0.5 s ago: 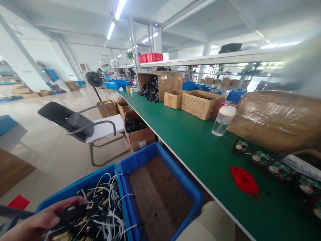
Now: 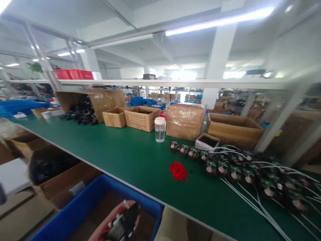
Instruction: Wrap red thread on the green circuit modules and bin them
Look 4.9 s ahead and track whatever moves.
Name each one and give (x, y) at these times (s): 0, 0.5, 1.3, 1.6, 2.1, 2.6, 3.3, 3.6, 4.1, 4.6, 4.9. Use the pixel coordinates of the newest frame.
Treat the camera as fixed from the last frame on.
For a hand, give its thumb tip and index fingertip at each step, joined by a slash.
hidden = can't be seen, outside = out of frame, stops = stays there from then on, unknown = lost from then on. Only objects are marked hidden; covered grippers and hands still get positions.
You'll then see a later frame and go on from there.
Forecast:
green circuit module with white cable: hidden (194, 186) (202, 186) (206, 188) stops
red thread strand: hidden hidden hidden hidden hidden hidden (186, 164) (189, 158) (186, 154) (177, 155) (186, 155)

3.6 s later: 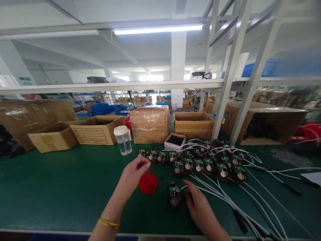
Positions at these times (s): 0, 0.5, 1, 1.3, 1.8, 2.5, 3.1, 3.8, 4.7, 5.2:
red thread strand: (150, 170) (145, 168) (139, 169) (145, 168) (163, 182) (176, 197) (175, 193) (172, 186) (172, 184) (172, 183)
left hand: (151, 164)/(150, 166) (145, 159)/(145, 162) (135, 156)/(136, 159) (140, 166)/(140, 168) (160, 179)/(160, 181) (172, 196)/(171, 197) (172, 193)/(170, 196) (168, 187)/(168, 188) (167, 185)/(166, 186) (168, 184)/(169, 182)
right hand: (190, 196)/(183, 182) (169, 181)/(162, 170) (145, 183)/(147, 182) (157, 170)/(152, 169) (169, 177)/(163, 184) (183, 199)/(182, 199) (183, 193)/(182, 194) (182, 188)/(179, 190) (180, 187)/(178, 188) (181, 187)/(177, 184)

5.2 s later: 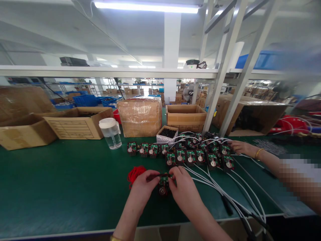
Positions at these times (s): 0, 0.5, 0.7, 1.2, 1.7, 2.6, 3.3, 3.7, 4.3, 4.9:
right hand: (173, 179)/(169, 176) (173, 177)/(169, 178) (173, 176)/(169, 177) (170, 175)/(169, 176) (168, 175)/(168, 176) (167, 175)/(167, 176) (169, 177)/(167, 177) (173, 182)/(167, 176) (170, 177)/(168, 177) (167, 176)/(167, 176)

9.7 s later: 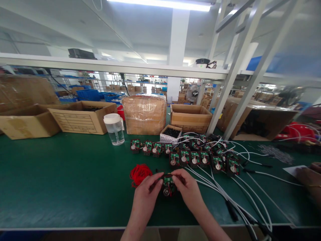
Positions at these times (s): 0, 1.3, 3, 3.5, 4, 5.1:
small black plastic part: hidden hidden hidden hidden (178, 178) (172, 187)
left hand: (161, 181)/(163, 174) (162, 196)/(163, 175) unknown
right hand: (173, 177)/(171, 176) (178, 197)/(172, 174) (164, 131)/(166, 129) (167, 126)/(168, 126) (181, 177)/(179, 176) (173, 188)/(175, 190)

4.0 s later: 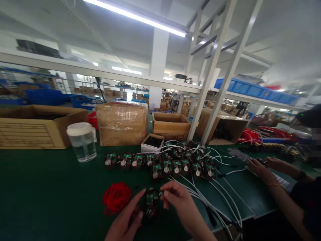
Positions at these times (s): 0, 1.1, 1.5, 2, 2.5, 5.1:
green circuit module with white cable: (151, 203) (152, 204) (152, 204) (149, 207) (150, 204) (191, 182)
small black plastic part: (161, 194) (155, 205) (155, 205) hidden hidden hidden
left hand: (138, 210)/(143, 192) (146, 220)/(149, 191) (146, 220)/(150, 191) (148, 218)/(150, 191) (146, 215)/(148, 191) (193, 190)/(184, 171)
right hand: (164, 192)/(162, 191) (155, 207)/(158, 208) (159, 207)/(158, 208) (158, 203)/(158, 211) (159, 204)/(157, 208) (228, 187)/(226, 194)

